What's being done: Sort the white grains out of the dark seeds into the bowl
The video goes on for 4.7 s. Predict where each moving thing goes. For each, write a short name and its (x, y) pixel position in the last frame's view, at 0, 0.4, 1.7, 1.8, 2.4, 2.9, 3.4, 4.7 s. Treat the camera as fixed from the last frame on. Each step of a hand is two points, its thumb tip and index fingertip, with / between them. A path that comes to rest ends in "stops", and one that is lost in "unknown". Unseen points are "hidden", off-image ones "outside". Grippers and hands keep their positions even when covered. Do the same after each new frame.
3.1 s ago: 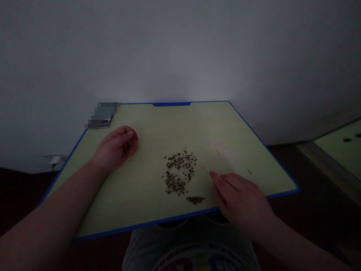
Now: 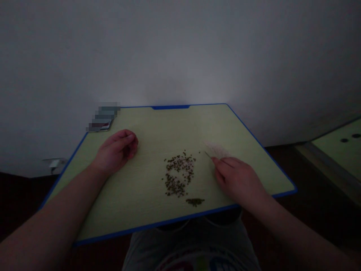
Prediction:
clear plastic protractor: (210, 157) (201, 155) (229, 176) (229, 176) (213, 183) (201, 196) (196, 213) (190, 211)
metal bowl of green beans: (172, 226) (172, 226) (173, 227) (173, 227) (167, 241) (186, 247) (188, 251) (182, 250)
right hand: (216, 168)/(210, 160) (212, 163)/(203, 156) (240, 179)/(232, 169) (239, 179)/(230, 169) (224, 185)/(214, 174) (214, 196)/(199, 187) (212, 214)/(192, 205) (201, 209)/(184, 201)

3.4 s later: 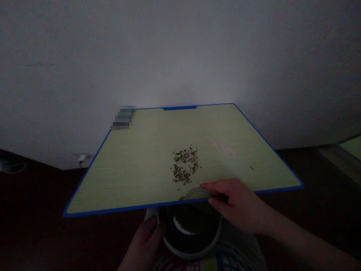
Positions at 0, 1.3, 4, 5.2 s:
clear plastic protractor: (199, 196) (194, 195) (204, 127) (227, 140)
metal bowl of green beans: (192, 227) (186, 226) (172, 211) (172, 211)
metal bowl of white rice: (227, 208) (227, 208) (230, 206) (244, 215)
left hand: (167, 221)/(171, 227) (161, 219)/(165, 226) (212, 201)/(214, 205) (218, 214)/(221, 209)
right hand: (213, 198)/(196, 189) (204, 193)/(189, 186) (208, 126)/(201, 123) (232, 138)/(223, 133)

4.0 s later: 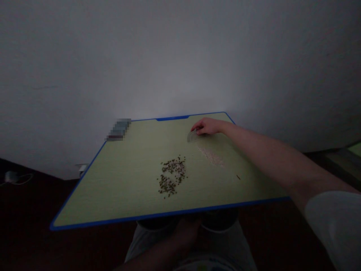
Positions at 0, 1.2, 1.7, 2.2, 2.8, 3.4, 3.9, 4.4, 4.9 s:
clear plastic protractor: (194, 136) (215, 149) (227, 161) (224, 182) (229, 176) (207, 168) (215, 197) (229, 190) (225, 193)
metal bowl of white rice: (218, 219) (226, 229) (224, 228) (225, 229) (224, 230) (222, 231) (222, 232) stops
pile of white rice grains: (212, 157) (212, 157) (212, 157) (220, 189) (211, 193) (211, 193) (214, 208) (216, 225) (215, 225)
left hand: (202, 213)/(205, 218) (204, 228)/(208, 222) (202, 227)/(207, 225) (202, 229)/(206, 226) (203, 229)/(209, 228) (197, 230)/(201, 228) (201, 232)/(206, 232) (200, 230)/(205, 232) (197, 231)/(203, 230)
right hand: (198, 135)/(192, 133) (219, 147)/(212, 142) (232, 159)/(224, 152) (231, 183)/(224, 175) (235, 175)/(226, 167) (212, 165)/(202, 160) (220, 191)/(207, 187) (238, 186)/(226, 180) (233, 193)/(222, 185)

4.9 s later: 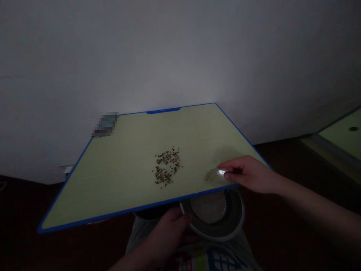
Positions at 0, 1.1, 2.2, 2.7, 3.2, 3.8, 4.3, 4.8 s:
clear plastic protractor: (218, 177) (222, 185) (208, 166) (184, 140) (168, 142) (165, 149) (169, 161) (175, 158)
metal bowl of white rice: (214, 211) (215, 207) (206, 202) stops
left hand: (194, 213)/(199, 213) (201, 208)/(204, 210) (109, 179)/(107, 197) (94, 134)/(91, 143) (95, 133)/(93, 141) stops
right hand: (225, 176)/(215, 171) (229, 185)/(218, 180) (216, 167)/(211, 162) (190, 141)/(187, 138) (174, 142)/(171, 140) (174, 151)/(170, 148) (172, 172)/(168, 167) (178, 166)/(175, 163)

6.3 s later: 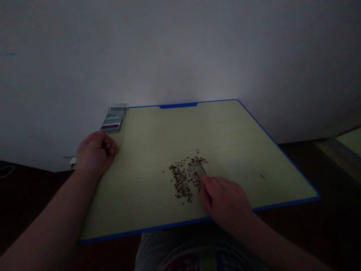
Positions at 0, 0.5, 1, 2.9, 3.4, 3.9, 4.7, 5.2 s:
clear plastic protractor: (200, 171) (199, 170) (234, 173) (219, 179) (220, 175) (227, 170) (227, 170) (226, 167)
right hand: (205, 186)/(199, 180) (206, 184)/(200, 178) (242, 181)/(239, 166) (230, 188)/(221, 173) (228, 182)/(221, 167) (235, 178)/(229, 163) (235, 176)/(230, 162) (234, 171)/(229, 158)

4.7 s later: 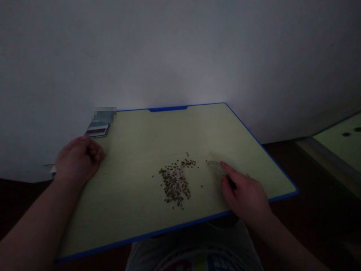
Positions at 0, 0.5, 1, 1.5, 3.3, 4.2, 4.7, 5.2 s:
clear plastic protractor: (217, 172) (216, 168) (211, 171) (209, 166) (202, 172) (208, 170) (208, 170) (203, 172)
right hand: (223, 177)/(219, 164) (223, 172)/(218, 160) (220, 176)/(213, 163) (222, 168)/(212, 156) (211, 180)/(204, 165) (219, 176)/(211, 163) (216, 175)/(209, 162) (214, 178)/(205, 164)

